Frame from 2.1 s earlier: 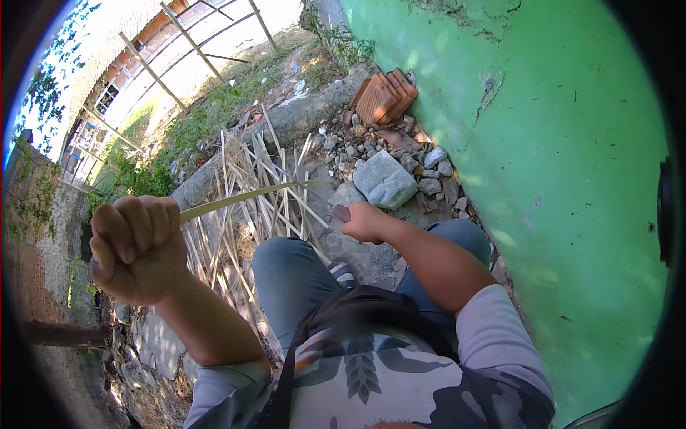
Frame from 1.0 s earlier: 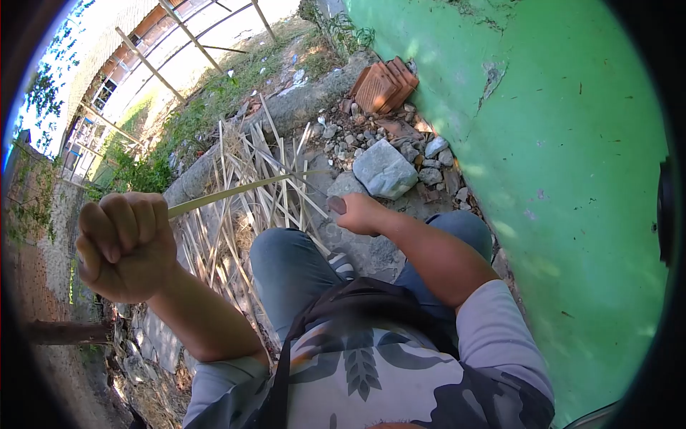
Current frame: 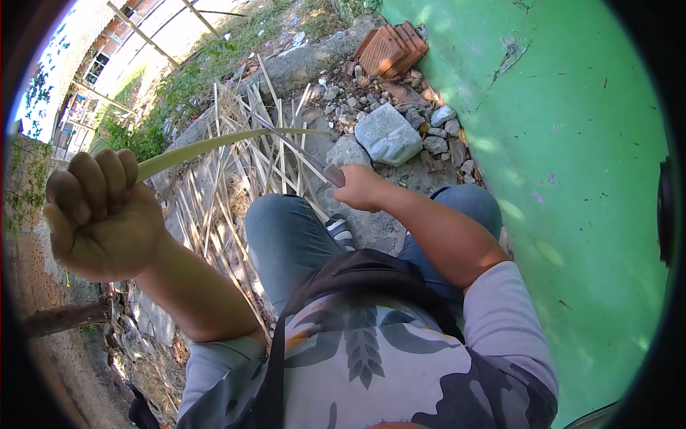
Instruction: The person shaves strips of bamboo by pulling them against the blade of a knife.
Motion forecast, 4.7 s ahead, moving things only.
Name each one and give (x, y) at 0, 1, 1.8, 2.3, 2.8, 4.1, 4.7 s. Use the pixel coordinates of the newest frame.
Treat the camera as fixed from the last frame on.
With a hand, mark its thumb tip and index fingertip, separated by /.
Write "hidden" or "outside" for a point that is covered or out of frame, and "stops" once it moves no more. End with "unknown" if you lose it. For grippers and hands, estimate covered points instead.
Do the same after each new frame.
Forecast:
long green bamboo strip: (220, 142) (231, 150) (236, 169) (233, 157) (230, 146) (230, 154) (239, 152)
long knife with wooden handle: (298, 149) (307, 147) (282, 145) (270, 144) (265, 148) (283, 158) (298, 154)
left hand: (46, 213)/(82, 221) (51, 260)/(84, 254) (72, 313)/(103, 292) (50, 263)/(83, 259) (48, 237)/(89, 218) (54, 216)/(94, 202) (55, 223)/(101, 205)

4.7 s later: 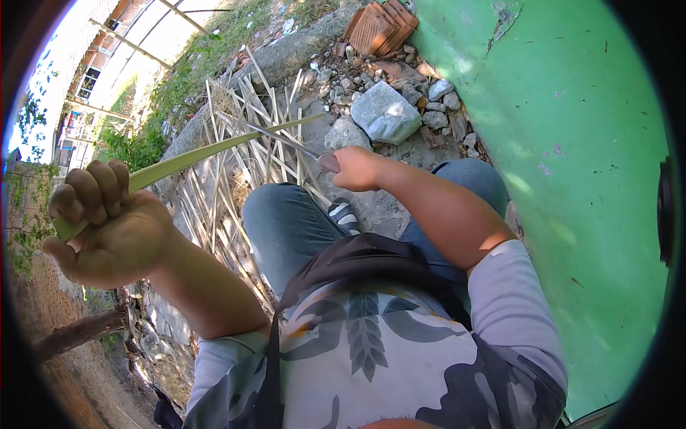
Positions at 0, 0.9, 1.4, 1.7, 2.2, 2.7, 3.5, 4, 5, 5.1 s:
long green bamboo strip: (209, 150) (194, 154) (197, 152) (205, 152) (203, 150) (204, 146) stops
long knife with wooden handle: (287, 142) (256, 146) (249, 150) (283, 141) (277, 138) (283, 134) (267, 136) (268, 135) (257, 135) (254, 137)
left hand: (48, 247)/(85, 223) (47, 256)/(82, 230) (46, 257)/(82, 232) (49, 256)/(86, 228) (51, 261)/(84, 245) (56, 275)/(87, 258) (54, 279)/(86, 257) (57, 275)/(87, 254) (61, 291)/(92, 270) (58, 288)/(91, 267)
right hand: (339, 181)/(344, 171) (328, 187)/(327, 176) (326, 189)/(323, 179) (336, 180)/(339, 169) (331, 178)/(334, 170) (335, 172)/(337, 165) (333, 177)/(332, 168) (334, 176)/(337, 167) (332, 176)/(329, 165) (329, 177)/(323, 164)

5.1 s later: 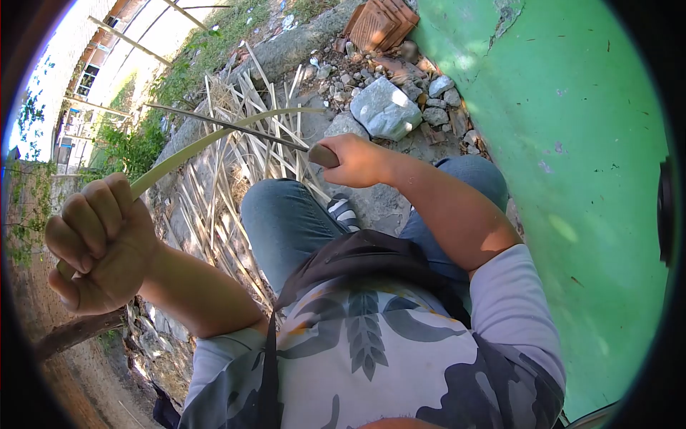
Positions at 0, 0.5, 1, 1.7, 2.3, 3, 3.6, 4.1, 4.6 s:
long knife with wooden handle: (253, 132) (268, 128) (270, 128) (273, 129) (277, 124) (262, 129) (252, 132) (249, 132) (237, 134)
left hand: (53, 286)/(86, 264) (53, 281)/(85, 261) (52, 279)/(82, 258) stops
right hand: (328, 172)/(323, 160) (332, 170)/(333, 158) (335, 165)/(337, 157) (335, 166)/(340, 157) (338, 158)/(342, 151) (336, 168)/(333, 157) (330, 175)/(322, 161) (326, 176)/(321, 162) (318, 179)/(309, 163)

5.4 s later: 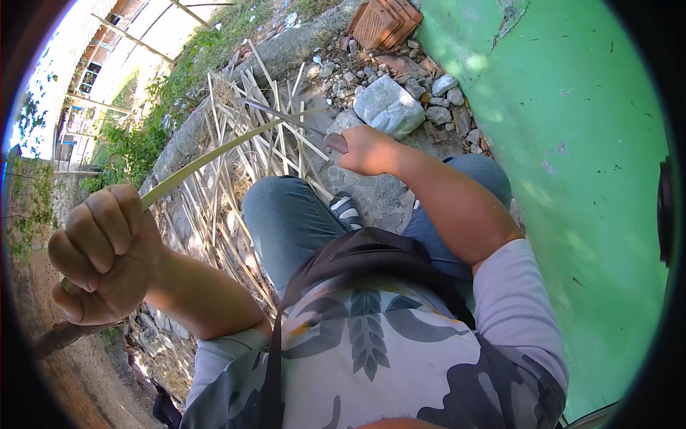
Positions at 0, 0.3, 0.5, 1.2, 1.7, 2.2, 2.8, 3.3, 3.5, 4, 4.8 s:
long green bamboo strip: (210, 157) (212, 142) (220, 143) (222, 145) (221, 138) (220, 134) (220, 135) (223, 132) (223, 136) (207, 143) (208, 141)
long knife with wooden handle: (296, 122) (255, 129) (298, 117) (296, 118) (296, 120) (273, 122) (278, 119) (269, 121) (284, 119) (292, 122) (253, 129)
left hand: (58, 296)/(92, 279) (54, 284)/(89, 268) (56, 292)/(92, 274) (59, 301)/(95, 277) (57, 289)/(91, 269) (60, 285)/(92, 263) (58, 284)/(92, 265) (61, 286)/(95, 264) (59, 291)/(94, 268) (42, 266)/(74, 254) (52, 272)/(81, 259)
right hand: (344, 160)/(350, 152) (332, 167)/(329, 158) (345, 154)/(350, 149) (349, 157)/(352, 149) (343, 155)/(349, 150) (333, 160)/(338, 153) (338, 159)/(343, 152) (336, 161)/(332, 149) (345, 158)/(344, 147) (345, 158)/(347, 148) (330, 169)/(324, 158)

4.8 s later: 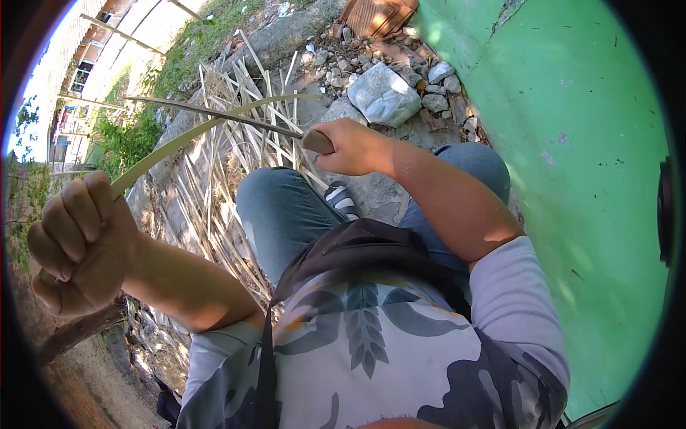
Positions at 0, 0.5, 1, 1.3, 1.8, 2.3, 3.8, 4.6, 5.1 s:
long green bamboo strip: (191, 135) (195, 130) (201, 125) (201, 127) (197, 128) (200, 129) (191, 140) (204, 135) (203, 152)
long knife with wooden handle: (242, 120) (238, 118) (252, 114) (270, 110) (266, 111) (269, 112) (239, 129) (256, 119) (248, 130)
left hand: (41, 286)/(69, 268) (39, 283)/(70, 264) (42, 282)/(72, 264) (44, 286)/(75, 264) (42, 285)/(74, 262) (46, 290)/(75, 268) (50, 292)/(76, 275) (53, 300)/(81, 279) (70, 324)/(94, 301)
right hand: (323, 160)/(317, 148) (323, 161)/(316, 148) (330, 157)/(327, 145) (333, 149)/(332, 137) (329, 153)/(329, 143) (330, 154)/(333, 143) (322, 167)/(315, 156) (329, 160)/(325, 147) (329, 162)/(325, 148)

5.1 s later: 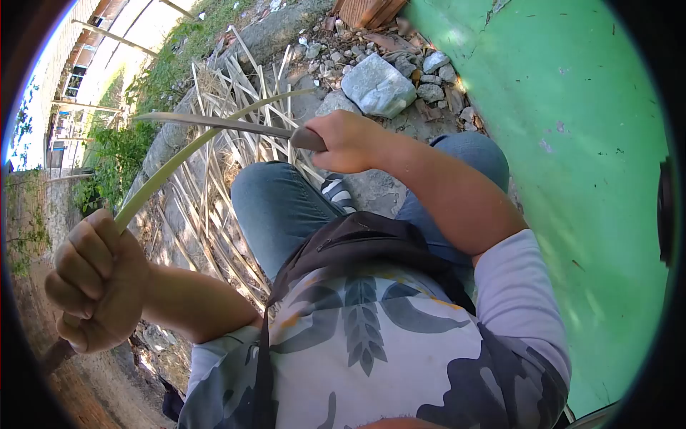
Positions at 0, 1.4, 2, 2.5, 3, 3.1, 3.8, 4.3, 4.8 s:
long green bamboo strip: (189, 150) (215, 157) (211, 161) (212, 158) (212, 155) (213, 155) (217, 155) (215, 154) (217, 160)
long knife with wooden handle: (238, 125) (272, 112) (265, 117) (243, 126) (239, 129) (252, 122) (263, 118) (272, 113) (275, 113)
left hand: (66, 330)/(88, 306) (94, 361)/(118, 331) (95, 366)/(119, 333) unknown
right hand: (321, 155)/(317, 141) (332, 145)/(331, 135) (327, 149)/(327, 138) (323, 152)/(318, 140) (322, 156)/(318, 145) (325, 152)/(323, 142) (325, 154)/(326, 144) (330, 146)/(330, 137) (332, 144)/(332, 135)

